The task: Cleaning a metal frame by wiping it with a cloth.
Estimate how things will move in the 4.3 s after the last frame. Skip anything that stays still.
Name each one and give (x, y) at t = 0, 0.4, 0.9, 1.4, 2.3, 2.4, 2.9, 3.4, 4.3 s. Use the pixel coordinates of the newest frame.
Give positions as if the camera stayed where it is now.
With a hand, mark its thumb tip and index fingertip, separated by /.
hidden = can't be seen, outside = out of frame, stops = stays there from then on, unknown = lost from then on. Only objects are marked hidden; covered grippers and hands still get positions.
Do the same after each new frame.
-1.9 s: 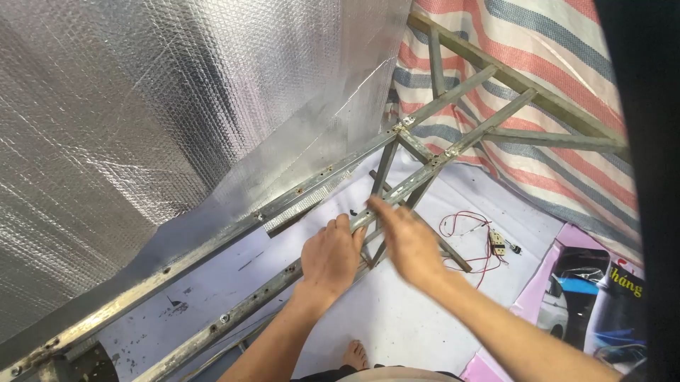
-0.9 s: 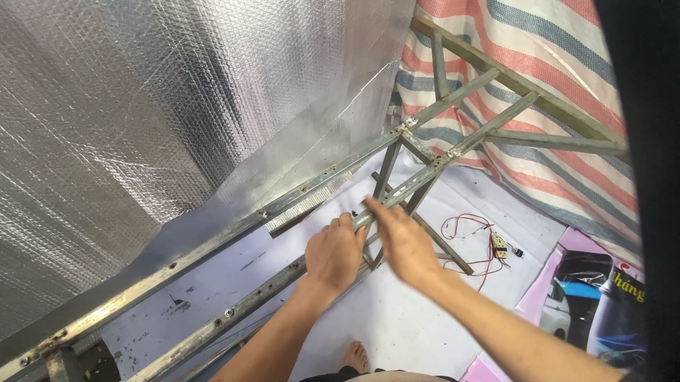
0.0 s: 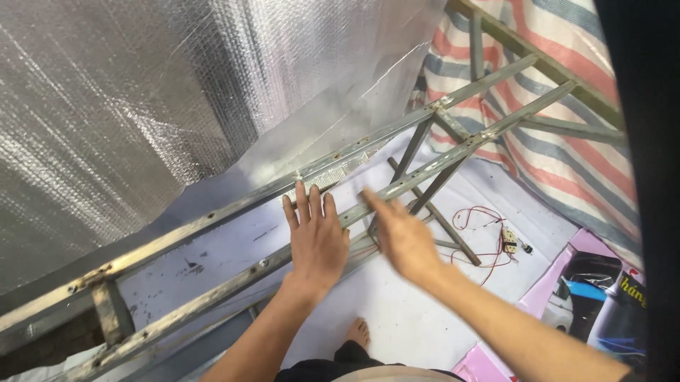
small brown abrasive cloth: (368, 194) (365, 180) (334, 194) (326, 199) (253, 233) (266, 221) (252, 236) (242, 245) (243, 244)
left hand: (344, 231)/(326, 197) (316, 244)/(290, 204) (296, 257)/(267, 214) (292, 265)/(265, 221) (253, 279)/(225, 234) (250, 281)/(223, 234) (252, 287)/(218, 234) stops
right hand: (382, 223)/(365, 192) (382, 205)/(364, 177) (348, 219)/(334, 190) (342, 226)/(324, 195) (276, 260)/(247, 228) (289, 251)/(262, 219) (281, 266)/(248, 234) (275, 276)/(235, 248) (276, 279)/(235, 249)

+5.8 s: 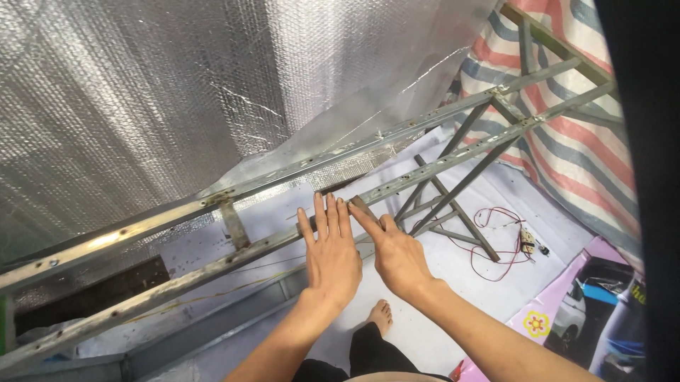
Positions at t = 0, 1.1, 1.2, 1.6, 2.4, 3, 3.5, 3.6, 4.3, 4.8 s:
small brown abrasive cloth: (358, 203) (389, 198) (403, 190) (445, 172) (506, 158) (513, 156) (470, 168) (443, 178) (395, 193) (349, 190)
left hand: (352, 254)/(341, 204) (391, 238)/(374, 184) (397, 238)/(382, 181) (420, 229)/(412, 179) (441, 218)/(442, 169) (439, 220)/(441, 168) (424, 216)/(415, 164) (421, 224)/(409, 170) (358, 240)/(345, 188) (309, 258)/(294, 210)
right hand: (385, 236)/(354, 207) (402, 232)/(381, 210) (418, 224)/(397, 196) (464, 203)/(439, 173) (515, 195)/(498, 159) (522, 189)/(508, 154) (486, 207)/(466, 172) (459, 216)/(438, 180) (402, 231)/(384, 193) (360, 222)/(344, 186)

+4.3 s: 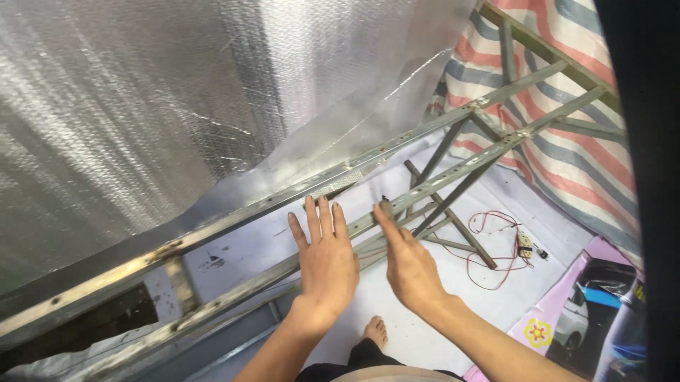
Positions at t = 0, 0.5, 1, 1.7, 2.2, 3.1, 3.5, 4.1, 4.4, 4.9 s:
small brown abrasive cloth: (385, 209) (339, 208) (288, 231) (248, 250) (258, 250) (279, 240) (312, 234) (370, 217) (400, 210) (438, 197)
left hand: (350, 258)/(335, 207) (301, 279)/(284, 231) (273, 288)/(260, 237) (253, 302)/(236, 249) (257, 303)/(248, 248) (277, 292)/(265, 240) (310, 285)/(297, 233) (365, 270)/(355, 217) (389, 257)/(383, 207) (413, 249)/(414, 194)
right hand: (393, 247)/(374, 210) (351, 240)/(334, 205) (302, 267)/(280, 233) (268, 288)/(245, 256) (274, 289)/(253, 254) (301, 276)/(276, 246) (332, 269)/(306, 238) (394, 252)/(367, 222) (420, 248)/(395, 217) (463, 232)/(435, 202)

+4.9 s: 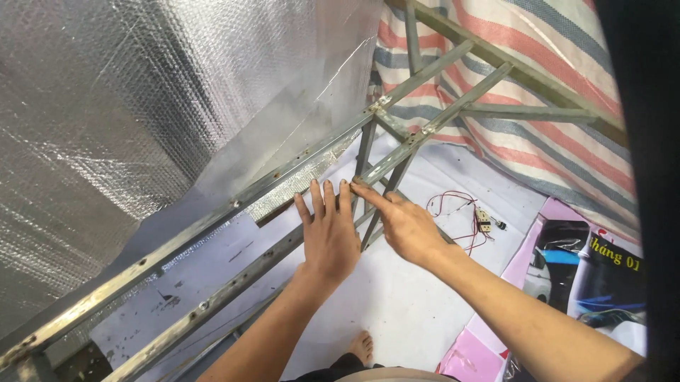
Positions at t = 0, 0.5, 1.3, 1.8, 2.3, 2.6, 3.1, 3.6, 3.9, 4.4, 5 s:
small brown abrasive cloth: (359, 184) (417, 140) (372, 170) (341, 186) (254, 232) (196, 271) (153, 294) (156, 292) (210, 252) (204, 259) (169, 290)
left hand: (350, 236)/(341, 184) (347, 237)/(342, 181) (355, 223)/(329, 167) (300, 255)/(270, 206) (254, 302)/(234, 249) (218, 320)/(184, 271) (182, 345)/(146, 290) (184, 355)/(145, 295) (179, 353)/(141, 296) (171, 352)/(142, 296) (199, 354)/(148, 292)
right hand: (387, 213)/(358, 188) (432, 174)/(412, 144) (388, 213)/(367, 172) (346, 224)/(334, 185) (269, 271)/(246, 234) (221, 309)/(191, 275) (180, 332)/(146, 298) (184, 326)/(150, 295) (233, 289)/(206, 253) (231, 288)/(198, 256) (200, 325)/(165, 292)

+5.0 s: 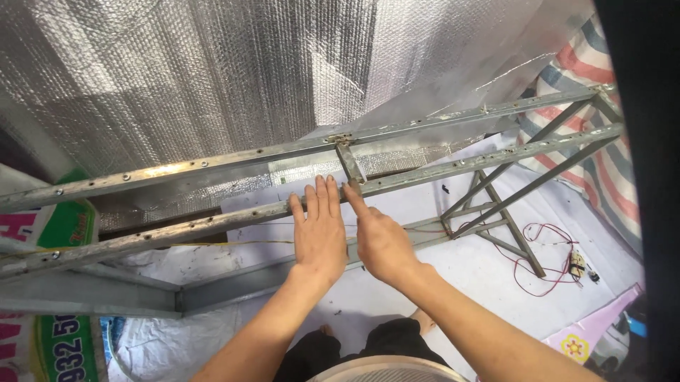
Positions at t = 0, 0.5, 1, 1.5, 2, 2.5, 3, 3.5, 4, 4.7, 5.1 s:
small brown abrasive cloth: (354, 188) (396, 177) (386, 182) (383, 182) (346, 193) (340, 196) (347, 196) (338, 201) (302, 203) (129, 237) (150, 230)
left hand: (338, 252)/(330, 182) (325, 235)/(328, 182) (327, 238)/(326, 183) (328, 236)/(327, 181) (326, 241)/(327, 182) (329, 250)/(323, 186) (333, 258)/(324, 189) (330, 257)/(314, 191) (281, 262)/(255, 200) (141, 300)/(110, 234) (130, 307)/(94, 241)
right hand: (367, 227)/(348, 188) (411, 215)/(392, 179) (398, 216)/(381, 179) (392, 218)/(378, 181) (356, 229)/(343, 195) (347, 235)/(335, 199) (354, 237)/(343, 198) (340, 244)/(335, 200) (302, 248)/(299, 201) (134, 291)/(126, 236) (157, 281)/(146, 225)

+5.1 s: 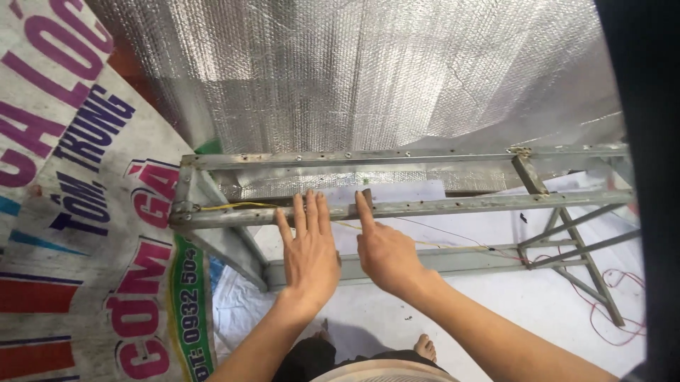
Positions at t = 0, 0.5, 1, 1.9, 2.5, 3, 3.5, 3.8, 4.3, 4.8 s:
small brown abrasive cloth: (365, 198) (305, 211) (225, 207) (221, 204) (227, 204) (219, 202) (287, 212) (331, 202) (336, 200) (339, 196)
left hand: (328, 254)/(320, 198) (288, 253)/(272, 197) (227, 253)/(201, 203) (220, 251)/(207, 201) (227, 257)/(206, 206) (220, 262)/(199, 200) (228, 254)/(194, 201) (226, 251)/(187, 202) (196, 227)/(186, 202) (188, 207)/(187, 204)
right hand: (365, 238)/(362, 193) (310, 248)/(307, 200) (239, 251)/(225, 206) (232, 250)/(220, 198) (237, 241)/(229, 198) (229, 255)/(220, 208) (308, 243)/(290, 195) (345, 247)/(325, 197) (344, 244)/(332, 195) (342, 240)/(334, 191)

